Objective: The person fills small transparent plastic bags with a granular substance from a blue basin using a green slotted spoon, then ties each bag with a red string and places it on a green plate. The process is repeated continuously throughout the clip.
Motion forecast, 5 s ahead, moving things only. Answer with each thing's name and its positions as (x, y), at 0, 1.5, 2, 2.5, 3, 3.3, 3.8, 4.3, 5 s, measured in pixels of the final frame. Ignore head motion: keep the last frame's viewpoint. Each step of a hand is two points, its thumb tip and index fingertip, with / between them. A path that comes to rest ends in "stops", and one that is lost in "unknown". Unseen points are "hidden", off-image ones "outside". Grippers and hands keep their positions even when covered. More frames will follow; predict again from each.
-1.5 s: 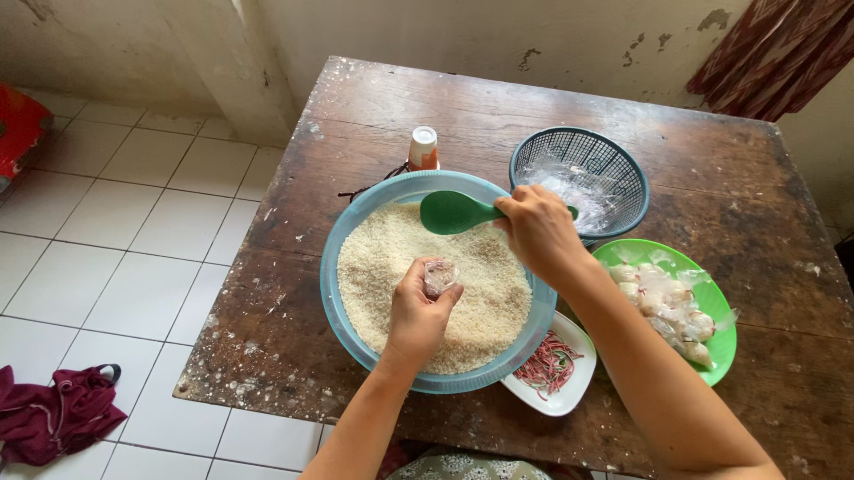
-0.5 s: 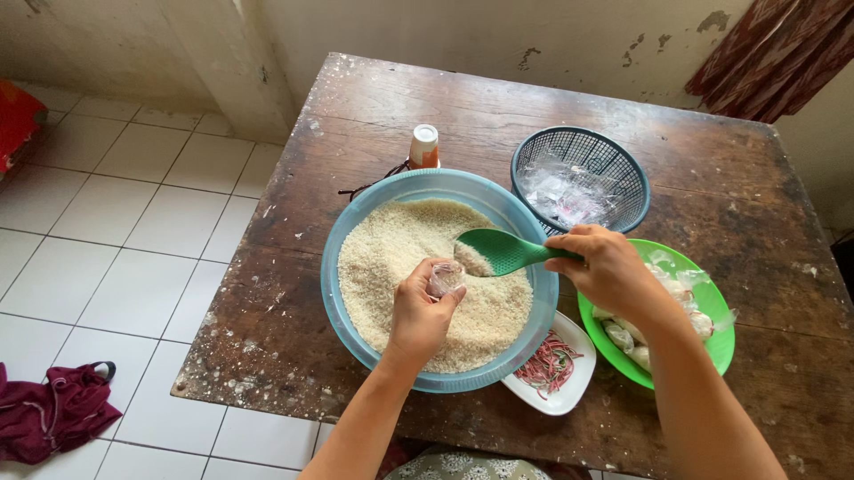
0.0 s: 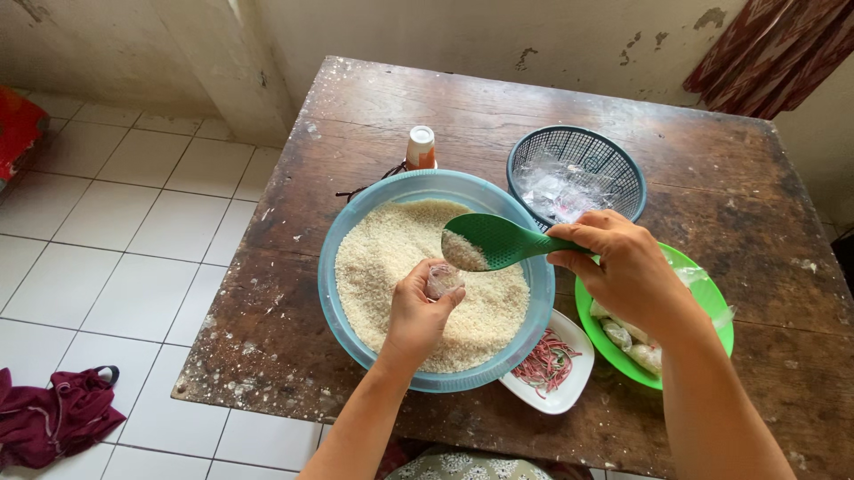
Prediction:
green slotted spoon: (518, 243) (522, 245) (517, 294) (539, 259) (520, 245) (516, 244) (511, 262) (476, 262) (476, 262)
left hand: (465, 292)/(458, 270) (461, 290)/(454, 262) (454, 290)/(460, 263) (461, 285)/(457, 264) (465, 290)/(460, 271) (465, 290)/(460, 272) (461, 290)/(444, 251) (469, 292)/(451, 254) (442, 268)/(455, 265)
right hand: (554, 259)/(546, 239) (551, 259)/(552, 240) (539, 307)/(535, 285) (572, 279)/(573, 258) (556, 260)/(554, 239) (547, 259)/(547, 238) (531, 285)/(542, 277) (468, 300)/(460, 280) (457, 287)/(451, 268)

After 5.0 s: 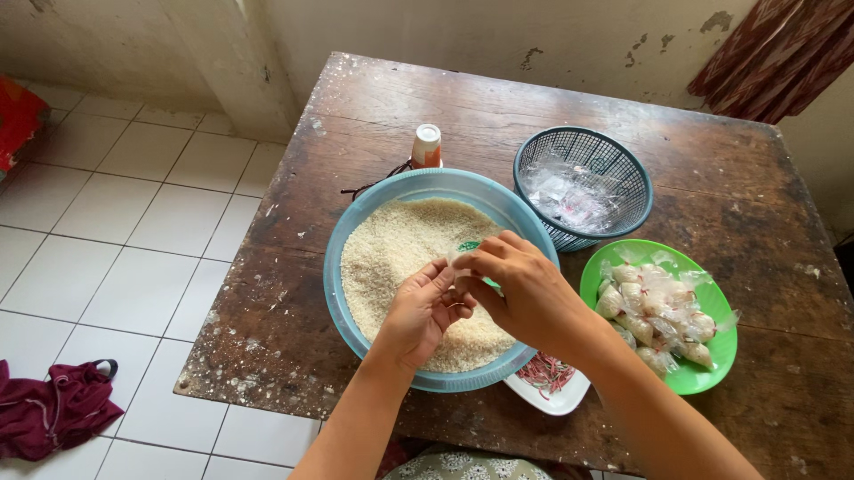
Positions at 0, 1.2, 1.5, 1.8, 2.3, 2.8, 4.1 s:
green slotted spoon: (486, 263) (528, 277) (552, 232) (541, 218) (533, 215) (526, 238) (508, 270)
left hand: (449, 267)/(461, 264) (431, 261)/(440, 255) (433, 264)/(445, 256) (436, 263)/(449, 257) (437, 263)/(450, 259) (438, 261)/(446, 257) (451, 267)/(455, 260)
right hand: (465, 286)/(459, 267) (556, 285)/(555, 272) (586, 245)/(585, 233) (574, 228)/(575, 212) (565, 227)/(568, 205) (547, 254)/(563, 248) (488, 258)/(489, 252)

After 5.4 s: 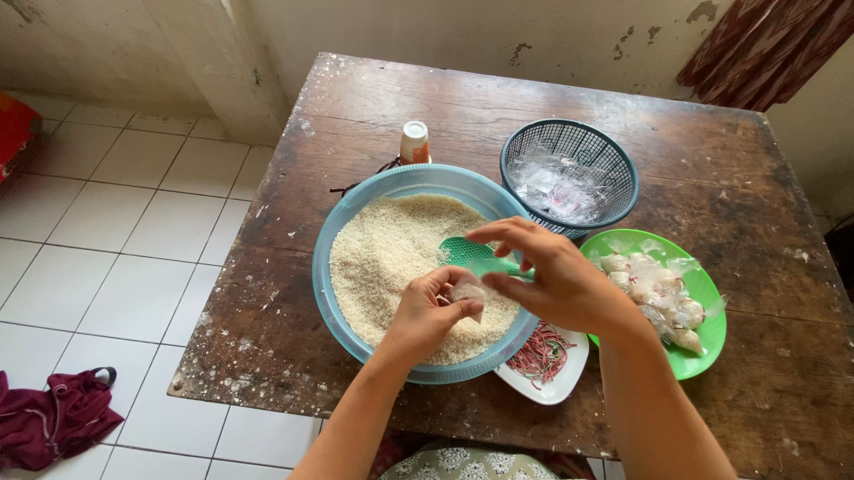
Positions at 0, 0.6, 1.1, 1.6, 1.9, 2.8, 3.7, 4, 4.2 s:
small clear plastic bag of rice: (466, 293) (464, 287) (461, 289) (480, 290) (490, 298) (493, 283) (486, 273) (493, 280) (504, 279)
left hand: (483, 307)/(479, 290) (487, 303)/(482, 273) (462, 273)/(464, 273) (472, 276)/(479, 271) (475, 283)/(484, 279) (475, 286)/(485, 278) (463, 269)/(470, 264) (467, 275)/(475, 265) (473, 283)/(485, 274)
right hand: (483, 278)/(475, 244) (478, 286)/(478, 275) (498, 265)/(497, 241) (495, 276)/(477, 272) (504, 271)/(484, 277) (485, 298)/(489, 262) (501, 280)/(495, 237) (487, 292)/(480, 259) (509, 265)/(491, 276)

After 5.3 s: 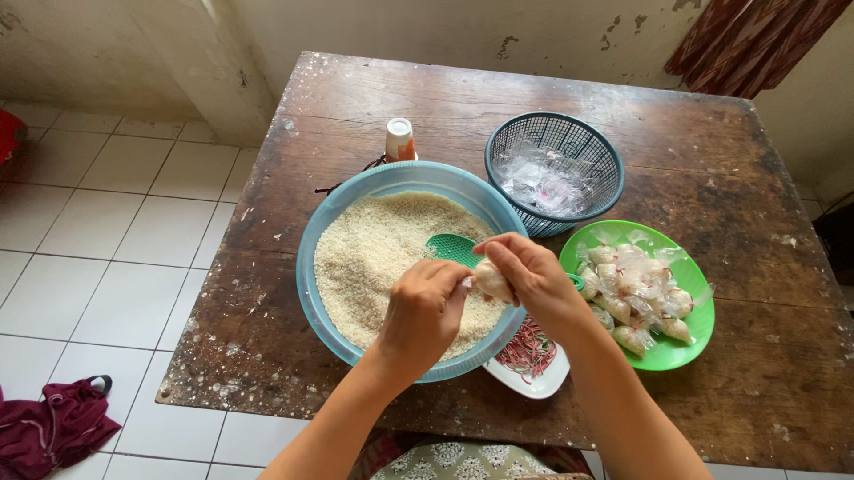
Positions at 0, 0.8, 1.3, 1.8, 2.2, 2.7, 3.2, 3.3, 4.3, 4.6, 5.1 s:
small clear plastic bag of rice: (492, 280) (488, 290) (484, 290) (483, 289) (484, 289) (500, 309) (485, 313) (480, 287) (492, 319) (490, 286) (502, 280)
red string: hidden hidden hidden (536, 321) (548, 333) (528, 283) (487, 294) (487, 296) (492, 302) (483, 292) (478, 292)
left hand: (469, 282)/(468, 276) (472, 294)/(467, 291) (467, 293)/(464, 288) (467, 292)/(465, 290) (468, 291)/(466, 289) (478, 306)/(487, 300) (466, 308)/(473, 298) (461, 293)/(464, 283) (472, 322)/(483, 305) (462, 300)/(468, 278) (475, 285)/(478, 283)
right hand: (494, 248)/(481, 252) (549, 338)/(556, 332) (547, 335)/(554, 331) (536, 326)/(539, 320) (553, 332)/(554, 325) (541, 291)/(543, 279) (497, 300)/(504, 292) (501, 305)/(505, 301) (506, 300)/(505, 294) (497, 297)/(504, 290) (485, 311)/(476, 307)

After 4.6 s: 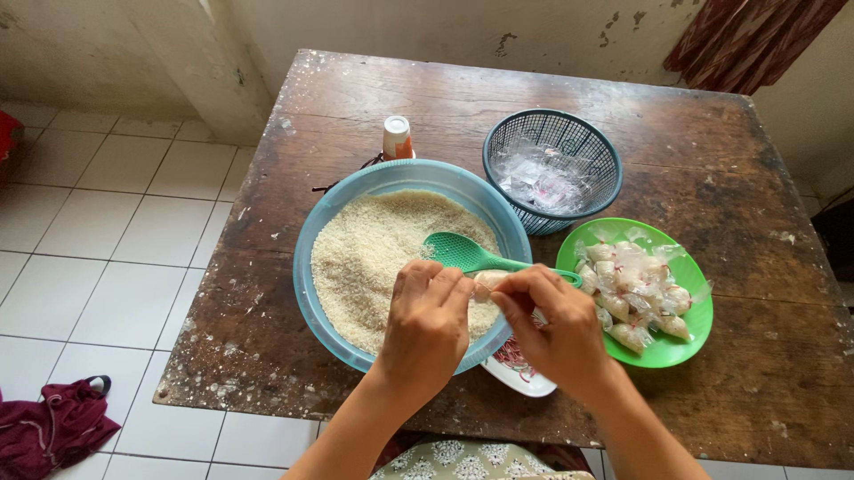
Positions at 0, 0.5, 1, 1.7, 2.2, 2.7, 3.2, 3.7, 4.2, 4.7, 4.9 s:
small clear plastic bag of rice: (490, 284) (502, 279) (515, 339) (495, 335) (486, 319) (474, 314) (469, 305) (464, 300) (472, 315) (476, 312) (469, 308)
red string: (483, 291) (478, 291) (501, 320) (479, 309) (476, 294) (459, 293) (465, 277) (461, 275) (476, 294) (472, 287) (469, 283)
left hand: (462, 299)/(469, 276) (475, 283)/(478, 281) (493, 329)/(495, 318) (481, 317)/(487, 308) (476, 305)/(479, 301) (470, 303)/(473, 295) (467, 293)/(466, 283) (455, 285)/(460, 280) (471, 290)/(466, 285) (471, 289)/(474, 287) (462, 285)/(464, 281)
right hand: (497, 295)/(504, 288) (485, 309)/(477, 305) (515, 308)/(509, 308) (498, 315)/(484, 304) (494, 306)/(469, 284) (477, 301)/(470, 290) (471, 291)/(469, 256) (471, 293)/(463, 259) (482, 297)/(502, 247) (478, 290)/(487, 252) (474, 298)/(478, 284)

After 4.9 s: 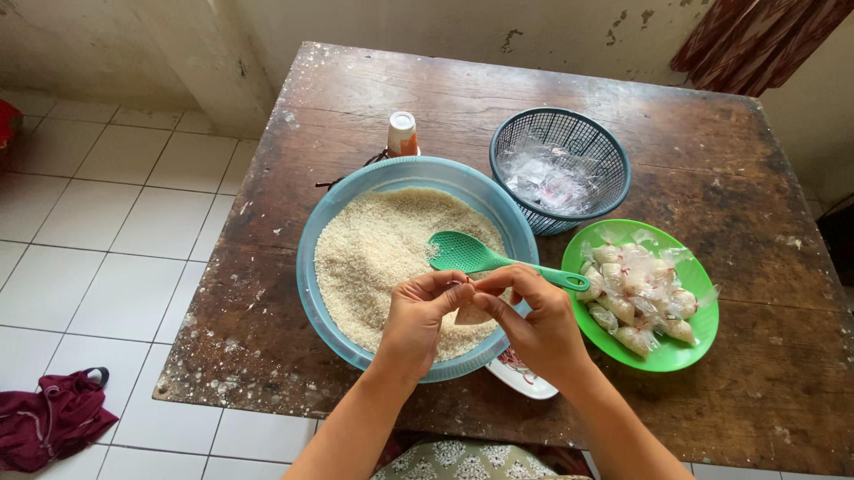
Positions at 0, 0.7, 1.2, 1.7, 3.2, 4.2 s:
small clear plastic bag of rice: (472, 311) (467, 310) (469, 313) (473, 314) (477, 289) (691, 284)
red string: (472, 285) (474, 297) (476, 299) (482, 304) hidden hidden
left hand: (465, 287)/(467, 284) (468, 296)/(474, 290) (473, 297)/(476, 292) (471, 288)/(474, 287) (475, 281)/(455, 260) (620, 336)/(627, 289)
right hand: (478, 301)/(482, 287) (481, 308)/(486, 294) (482, 311)/(487, 301) (479, 302)/(492, 299) (465, 307)/(476, 267) (690, 283)/(695, 270)

